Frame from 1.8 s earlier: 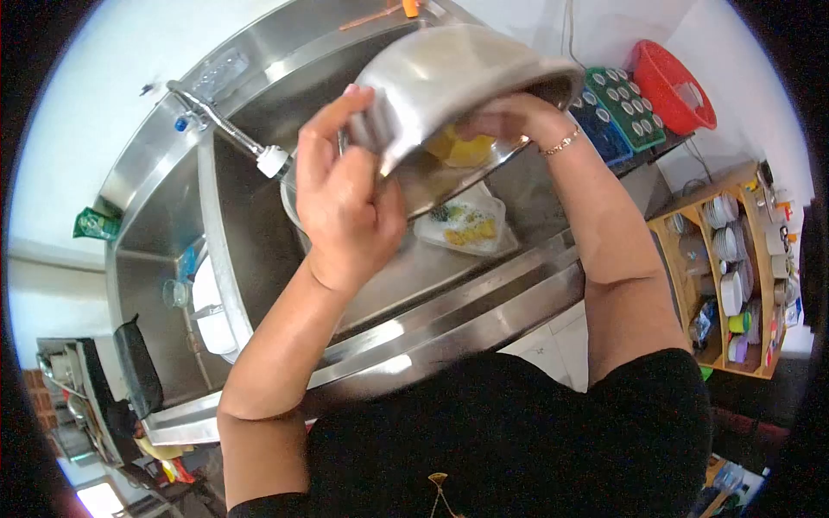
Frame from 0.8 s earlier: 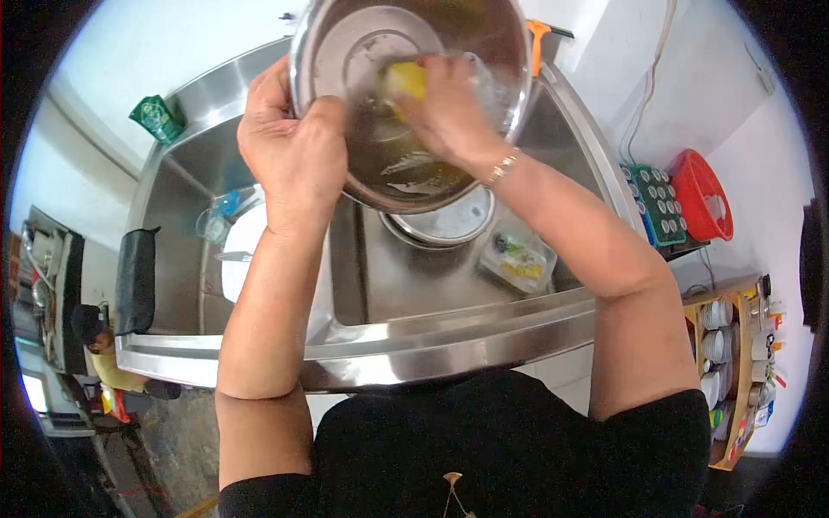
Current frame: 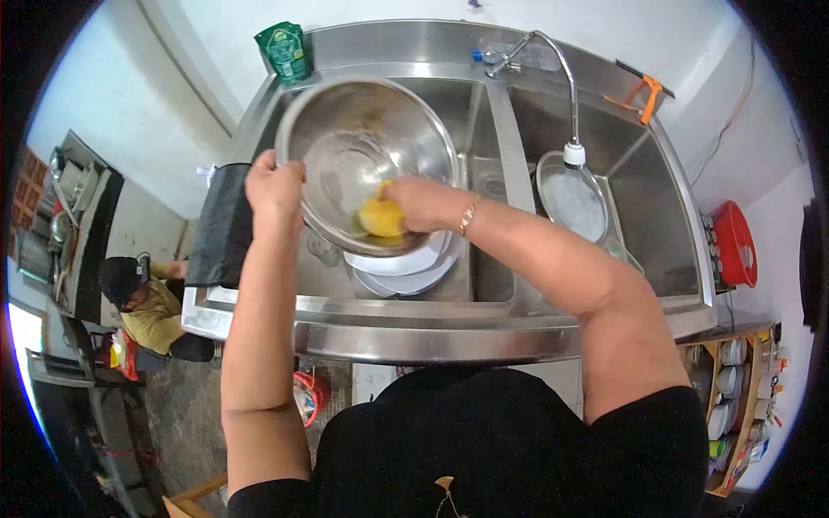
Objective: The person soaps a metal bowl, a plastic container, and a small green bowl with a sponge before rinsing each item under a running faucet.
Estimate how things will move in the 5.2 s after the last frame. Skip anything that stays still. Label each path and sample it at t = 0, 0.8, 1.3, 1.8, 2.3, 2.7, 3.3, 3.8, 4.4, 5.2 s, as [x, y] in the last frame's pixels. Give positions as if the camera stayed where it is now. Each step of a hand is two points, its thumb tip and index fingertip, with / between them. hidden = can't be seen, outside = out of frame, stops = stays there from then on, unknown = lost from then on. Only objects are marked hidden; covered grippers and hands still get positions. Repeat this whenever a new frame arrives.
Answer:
large steel bowl: [368, 164] [401, 215] [393, 218] [392, 220] [398, 220] [398, 222] [397, 218] [394, 217] [395, 214] [403, 211]
yellow sponge: [381, 214] [403, 256] [394, 255] [362, 211] [358, 232] [408, 260] [369, 254] [351, 184] [350, 152] [349, 142]
left hand: [301, 165]/[298, 154] [348, 199]/[351, 193] [334, 201]/[330, 187] [334, 209]/[327, 190] [343, 209]/[333, 191] [342, 209]/[331, 192] [341, 204]/[332, 187] [341, 204]/[332, 184] [356, 184]/[351, 178] [353, 179]/[350, 174]
right hand: [400, 220]/[380, 197] [418, 258]/[416, 238] [412, 259]/[406, 242] [376, 214]/[368, 207] [366, 242]/[368, 234] [412, 252]/[415, 244] [384, 268]/[393, 255] [349, 195]/[362, 167] [355, 165]/[358, 150] [337, 144]/[358, 133]

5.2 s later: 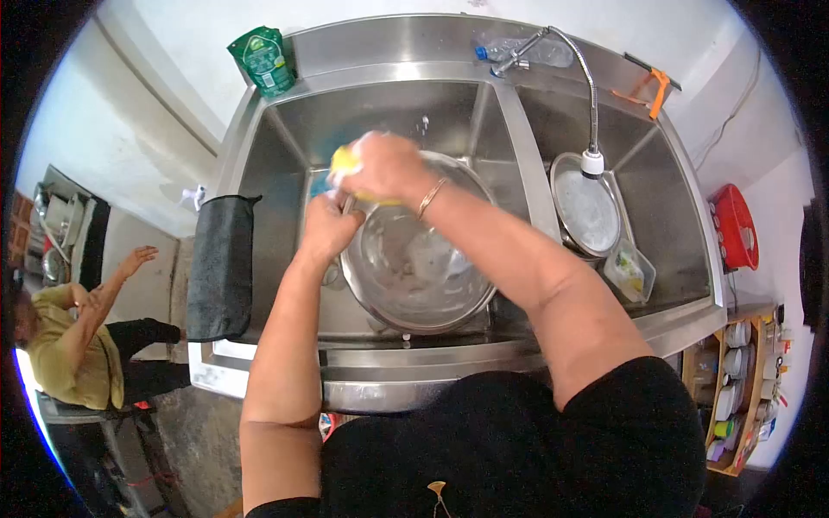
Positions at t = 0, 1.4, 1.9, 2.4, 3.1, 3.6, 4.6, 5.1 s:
large steel bowl: [418, 243] [367, 199] [380, 197] [384, 198] [366, 186] [366, 173] [378, 189] [390, 178]
yellow sponge: [350, 168] [385, 196] [388, 171] [389, 167] [367, 236] [340, 239] [380, 234] [389, 211]
left hand: [359, 212]/[354, 204] [312, 198]/[311, 197] [327, 196]/[321, 196] [334, 192]/[326, 196] [307, 191]/[300, 197] [305, 193]/[303, 188] [340, 198]/[328, 192] [358, 201]/[339, 188]
right hand: [336, 174]/[359, 155] [392, 198]/[390, 188] [384, 180]/[386, 172] [383, 180]/[382, 163] [372, 236]/[367, 212] [348, 259]/[347, 210] [391, 243]/[381, 230] [397, 250]/[392, 239]

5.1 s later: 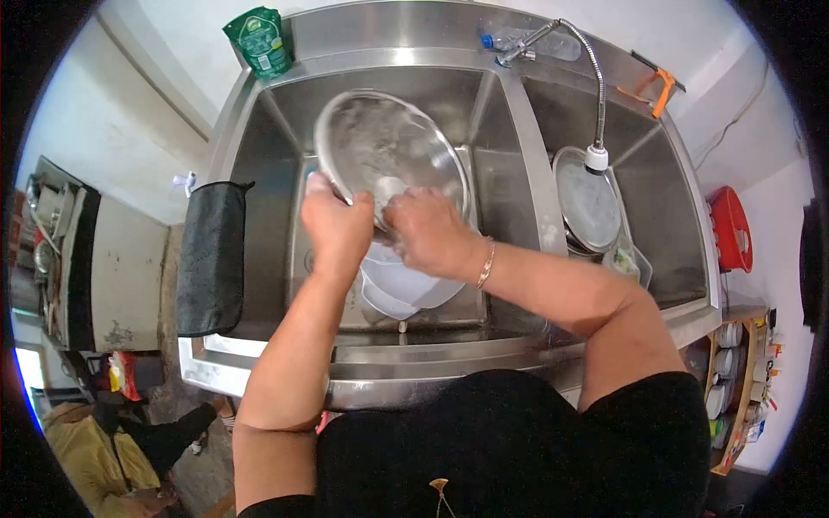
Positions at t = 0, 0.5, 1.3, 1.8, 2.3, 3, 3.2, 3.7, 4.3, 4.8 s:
large steel bowl: [392, 166] [402, 172] [386, 190] [396, 180] [396, 176] [392, 186] [390, 175] [396, 224] [394, 203] [404, 214]
yellow sponge: [390, 201] [412, 207] [444, 217] [344, 171] [357, 173] [378, 158] [364, 228] [330, 177] [394, 114] [362, 140]
left hand: [358, 190]/[338, 175] [339, 185]/[323, 175] [311, 182]/[313, 171] [340, 181]/[336, 177] [350, 170]/[342, 173] [348, 165]/[334, 175] [335, 173]/[331, 171] [350, 174]/[340, 166] [334, 179]/[334, 175] [343, 186]/[340, 179]
right hand: [398, 242]/[393, 230] [409, 246]/[405, 244] [462, 213]/[454, 205] [360, 209]/[351, 189] [349, 185]/[354, 182] [387, 153]/[387, 140] [361, 220]/[362, 209] [354, 176]/[346, 132] [406, 125]/[397, 99] [379, 150]/[370, 126]

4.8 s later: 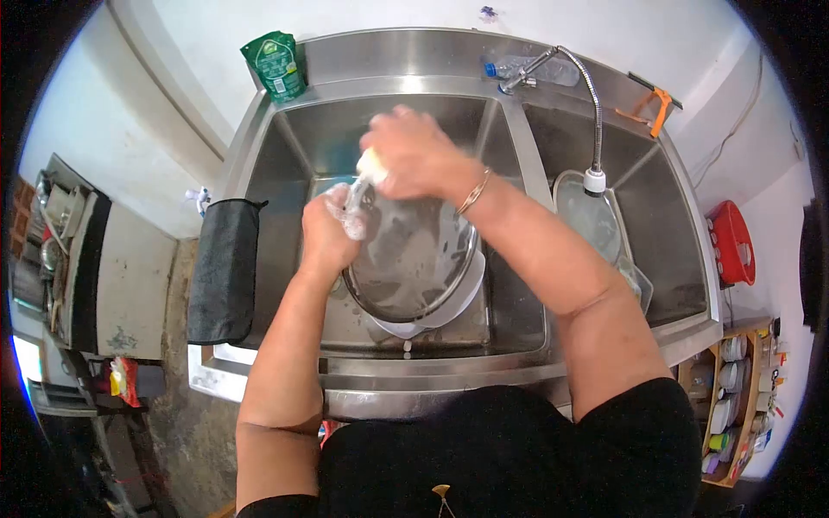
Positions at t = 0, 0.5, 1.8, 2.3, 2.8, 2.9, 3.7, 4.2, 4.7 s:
large steel bowl: [411, 236] [404, 228] [407, 194] [404, 223] [406, 254] [422, 248] [404, 223] [406, 224] [418, 225]
yellow sponge: [373, 166] [370, 167] hidden [379, 274] [444, 237] [454, 199] [448, 151] [450, 130] [454, 131]
left hand: [355, 208]/[352, 202] [355, 205]/[348, 196] [354, 186]/[344, 193] [355, 193]/[343, 201] [335, 181]/[329, 199] [331, 174]/[308, 197] [338, 184]/[351, 191] [328, 202]/[344, 202] [367, 171]/[384, 185]
right hand: [389, 175]/[381, 152] [388, 161]/[380, 150] [345, 212]/[356, 196] [356, 262]/[359, 266] [468, 255]/[456, 243] [472, 221]/[461, 213] [443, 140]/[438, 130] [442, 122]/[448, 108] [441, 125]/[444, 125]

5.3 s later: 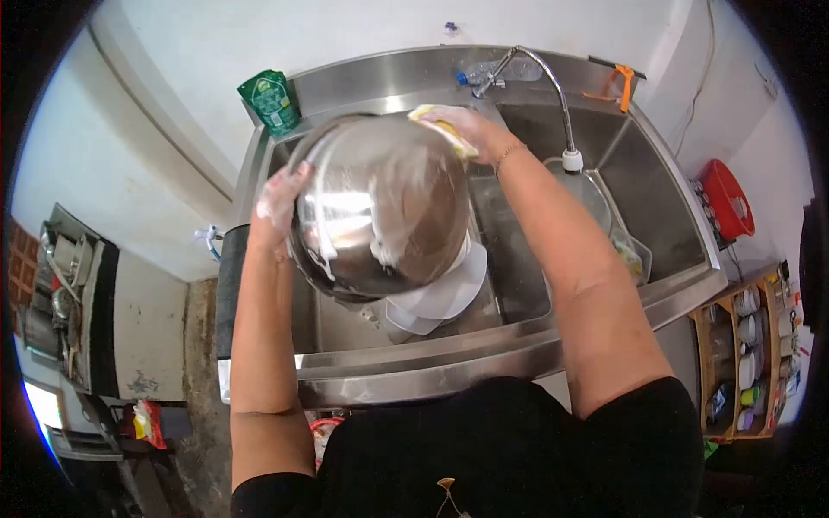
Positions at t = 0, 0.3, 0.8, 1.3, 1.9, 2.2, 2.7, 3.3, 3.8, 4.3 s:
large steel bowl: [380, 207] [371, 159] [403, 187] [418, 226] [430, 213] stops
yellow sponge: [443, 132] [437, 211] [482, 180] [481, 175] [671, 188] [674, 193] [688, 189] [679, 192] [673, 196] [667, 202]
left hand: [307, 156]/[314, 158] [316, 123]/[321, 132] [433, 219]/[429, 208] [440, 274]/[440, 258] [638, 243]/[629, 252] [620, 261]/[611, 264] [602, 269]/[598, 263] [625, 241]/[621, 235] [552, 216]/[538, 211] [579, 237]/[565, 236]
right hand: [427, 109]/[411, 122] [443, 172]/[421, 174] [479, 166]/[470, 171] [480, 162]/[471, 164] [673, 180]/[662, 178] [678, 185]/[668, 183] [691, 183]/[683, 177] [681, 184]/[673, 178] [674, 190]/[665, 181] [667, 197]/[659, 189]

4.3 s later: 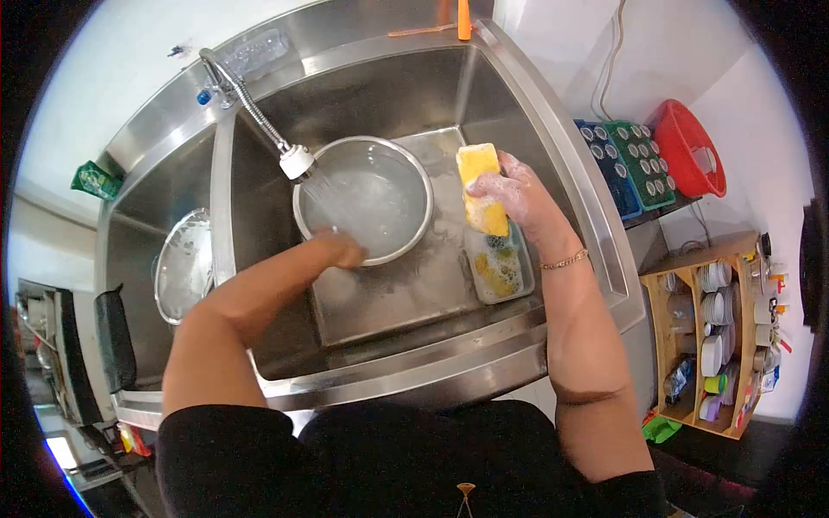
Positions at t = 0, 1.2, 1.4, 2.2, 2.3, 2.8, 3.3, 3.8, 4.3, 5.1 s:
yellow sponge: [482, 189] [487, 183] [486, 185] [492, 183] [494, 184] [489, 183] [489, 178] [437, 157] [257, 139] [144, 210]
shiny steel bowl: [363, 201] [378, 194] [382, 194] [408, 192] [415, 182] [422, 135] [418, 87] [276, 119] [234, 197] [162, 206]
left hand: [361, 250]/[355, 245] [333, 198]/[334, 199] [342, 194]/[341, 194] [387, 149]/[393, 150] [404, 133]/[407, 134] [403, 88]/[397, 80] [376, 90]/[381, 81] [173, 143]/[170, 151] [156, 227]/[158, 227] [114, 246]/[117, 249]
right hand: [474, 183]/[472, 164] [480, 181]/[483, 158] [478, 182]/[482, 160] [487, 180]/[493, 156] [487, 179]/[493, 157] [482, 180]/[490, 162] [483, 175]/[490, 159] [423, 150]/[450, 109] [268, 151]/[270, 128] [140, 217]/[135, 196]

